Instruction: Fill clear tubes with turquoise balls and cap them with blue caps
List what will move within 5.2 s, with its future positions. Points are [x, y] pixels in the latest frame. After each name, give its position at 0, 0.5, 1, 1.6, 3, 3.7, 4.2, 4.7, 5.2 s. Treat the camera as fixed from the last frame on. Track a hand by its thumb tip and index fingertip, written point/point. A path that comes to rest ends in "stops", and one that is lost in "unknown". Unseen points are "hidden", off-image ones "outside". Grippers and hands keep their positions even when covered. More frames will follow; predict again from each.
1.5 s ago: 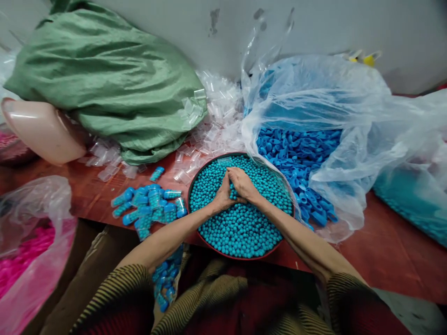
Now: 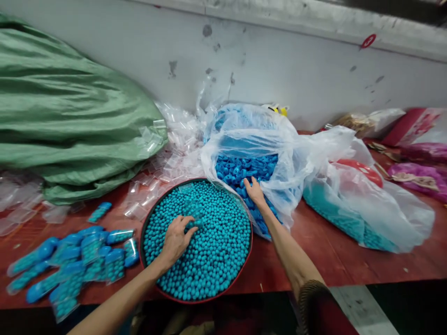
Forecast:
clear tube of turquoise balls: [194, 223] [193, 226] [195, 225] [187, 228] [197, 233] [192, 234] [193, 239] [195, 249] [111, 243]
blue cap: hidden hidden hidden [206, 211] [201, 228] [196, 230] [195, 232] [194, 239] [119, 239]
handful of blue caps: [249, 184] [216, 193] [204, 213] stops
left hand: [195, 226]/[195, 221] [195, 227]/[196, 223] [194, 228]/[193, 224] [188, 229]/[186, 226] [198, 239]/[201, 220] [197, 237]/[198, 224] [196, 241]/[197, 223] [198, 241]/[197, 237] [125, 240]/[121, 229]
right hand: [244, 178]/[247, 177] [223, 187]/[219, 184] [226, 199]/[220, 197] [205, 216]/[201, 208] [208, 233]/[210, 235] [204, 234]/[203, 232] [191, 257]/[192, 225] [186, 264]/[191, 232] [222, 221]/[219, 219]

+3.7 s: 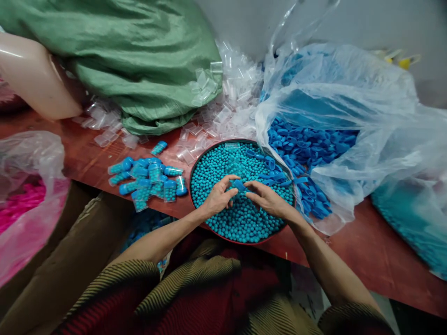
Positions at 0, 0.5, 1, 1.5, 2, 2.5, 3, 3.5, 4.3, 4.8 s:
clear tube of turquoise balls: [233, 187] [235, 192] [234, 201] [169, 171] hidden hidden hidden hidden hidden hidden
clear tube of turquoise balls: hidden hidden hidden hidden [239, 176] [244, 180] [246, 179] [243, 180] [240, 185] [241, 189]
blue cap: [238, 185] [238, 186] [234, 192] [175, 171] hidden hidden hidden hidden hidden hidden
blue cap: hidden hidden hidden hidden [268, 175] [251, 177] [256, 174] [246, 177] [243, 184] [243, 183]
left hand: [238, 191]/[240, 180] [239, 194]/[241, 179] [239, 195]/[238, 191] [179, 173]/[176, 163] [239, 183]/[240, 178] [246, 186]/[246, 187] [249, 183]/[250, 183] [249, 182]/[248, 171] [245, 188]/[243, 181] [246, 189]/[247, 178]
right hand: [246, 191]/[243, 189] [230, 205]/[235, 179] [223, 209]/[232, 186] [263, 186]/[259, 184] [266, 184]/[266, 184] [251, 181]/[249, 183] [258, 177]/[253, 175] [252, 178]/[250, 183] [253, 186]/[248, 177] [232, 202]/[241, 175]

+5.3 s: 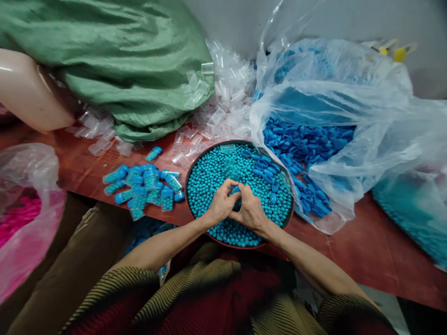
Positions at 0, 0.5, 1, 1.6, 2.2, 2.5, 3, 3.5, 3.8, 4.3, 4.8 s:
clear tube of turquoise balls: [236, 198] [169, 174] [165, 180] stops
clear tube of turquoise balls: hidden hidden [233, 174] [236, 178] [237, 179] [238, 180] [238, 184] [238, 184] [237, 186] [240, 191] [231, 196]
blue cap: [235, 190] [173, 174] stops
blue cap: hidden hidden hidden [245, 174] [242, 178] [243, 177] [242, 181] [241, 182] [241, 185] [242, 184] [230, 188]
left hand: [241, 191]/[240, 188] [180, 173]/[175, 163] [237, 181]/[236, 172] [235, 182]/[237, 179] [237, 183]/[239, 178] [240, 185]/[242, 174] [240, 189]/[246, 176] [241, 186]/[246, 178] [241, 189]/[244, 180] [245, 189]/[247, 178] [232, 190]/[234, 185]
right hand: [225, 207]/[233, 181] [260, 177]/[263, 175] [262, 181]/[255, 175] [249, 181]/[246, 174] [246, 181]/[243, 177] [249, 181]/[243, 174] [246, 186]/[247, 192] [246, 186]/[250, 195] [251, 183]/[246, 178] [231, 202]/[239, 175] [224, 206]/[230, 182]

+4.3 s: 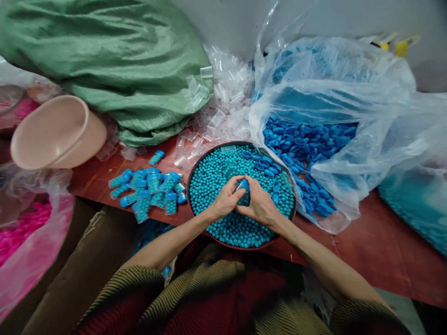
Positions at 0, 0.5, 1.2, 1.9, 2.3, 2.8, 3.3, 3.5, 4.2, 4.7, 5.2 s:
clear tube of turquoise balls: [242, 193] [233, 197] [165, 196] [165, 196] [165, 196] [165, 196] [165, 196] [165, 196] [165, 196] [165, 196] hidden
clear tube of turquoise balls: hidden hidden [231, 173] [239, 176] [239, 176] [239, 177] [242, 185] [244, 189] [240, 191] [237, 199] [167, 178]
blue cap: [244, 185] [231, 190] [176, 189] [176, 189] [176, 189] [176, 189] [176, 189] [176, 189] [176, 189] [176, 189] hidden
blue cap: hidden hidden hidden [248, 182] [245, 176] [242, 174] [244, 181] [246, 186] [241, 184] [235, 190] [173, 176]
left hand: [247, 190]/[247, 179] [234, 191]/[235, 186] [233, 178]/[233, 170] [241, 182]/[237, 173] [241, 182]/[238, 176] [244, 180]/[242, 168] [246, 185]/[248, 174] [246, 188]/[248, 180] [244, 191]/[246, 178] [240, 192]/[240, 189] [171, 179]/[167, 169]
right hand: [233, 204]/[240, 176] [226, 208]/[231, 183] [257, 175]/[258, 175] [251, 185]/[249, 181] [248, 180]/[245, 175] [247, 176]/[242, 176] [249, 185]/[247, 186] [252, 192]/[251, 189] [235, 205]/[239, 179] [227, 210]/[233, 185] [269, 188]/[274, 188]

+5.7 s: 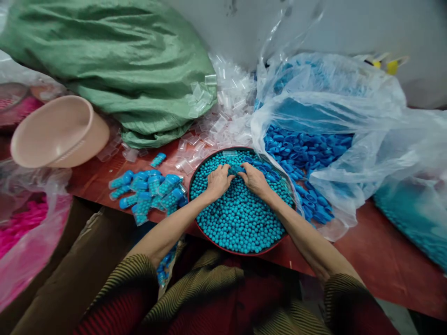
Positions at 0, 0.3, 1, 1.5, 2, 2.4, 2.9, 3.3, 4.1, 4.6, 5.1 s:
clear tube of turquoise balls: [230, 170] [234, 175] [236, 184] [239, 191] [241, 193] [237, 198] [171, 176] hidden hidden hidden hidden
clear tube of turquoise balls: hidden hidden hidden hidden hidden hidden hidden [231, 166] [237, 171] [240, 176] [238, 183]
blue cap: [240, 169] [239, 173] [240, 181] [242, 191] [242, 186] [236, 191] [176, 177] hidden hidden hidden hidden
blue cap: hidden hidden hidden hidden hidden hidden hidden hidden [243, 170] [244, 174] [241, 180]
left hand: [234, 176]/[231, 169] [236, 177]/[235, 175] [241, 189]/[243, 175] [241, 196]/[242, 186] [245, 193]/[246, 180] [242, 194]/[241, 190] [176, 175]/[171, 164] [233, 170]/[230, 163] [239, 174]/[239, 172] [244, 180]/[245, 172] [243, 183]/[244, 176]
right hand: [241, 174]/[240, 170] [243, 175]/[238, 173] [245, 183]/[239, 182] [248, 191]/[243, 178] [230, 204]/[240, 178] [227, 208]/[233, 185] [253, 165]/[251, 160] [251, 170]/[251, 169] [247, 171]/[240, 166] [248, 176]/[245, 176] [250, 185]/[243, 184]

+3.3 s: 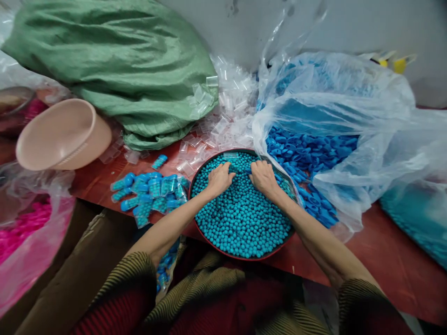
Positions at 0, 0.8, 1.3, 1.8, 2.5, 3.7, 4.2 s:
clear tube of turquoise balls: [231, 168] [238, 173] [240, 179] [239, 185] [246, 191] hidden hidden
blue cap: hidden [243, 172] [245, 176] [242, 183] [247, 185] hidden hidden
pile of filled capped tubes: [149, 194] [149, 194] [149, 194] [149, 194] [149, 194] [157, 195] [150, 203]
left hand: [233, 173]/[230, 165] [240, 177]/[239, 175] [245, 183]/[246, 175] [243, 186]/[244, 178] [252, 191]/[252, 179] [165, 166]/[161, 157] [151, 191]/[155, 186]
right hand: [252, 172]/[252, 172] [248, 173]/[241, 168] [249, 178]/[246, 179] [251, 188]/[244, 187] [236, 204]/[245, 174] [183, 223]/[167, 189] [172, 224]/[152, 202]

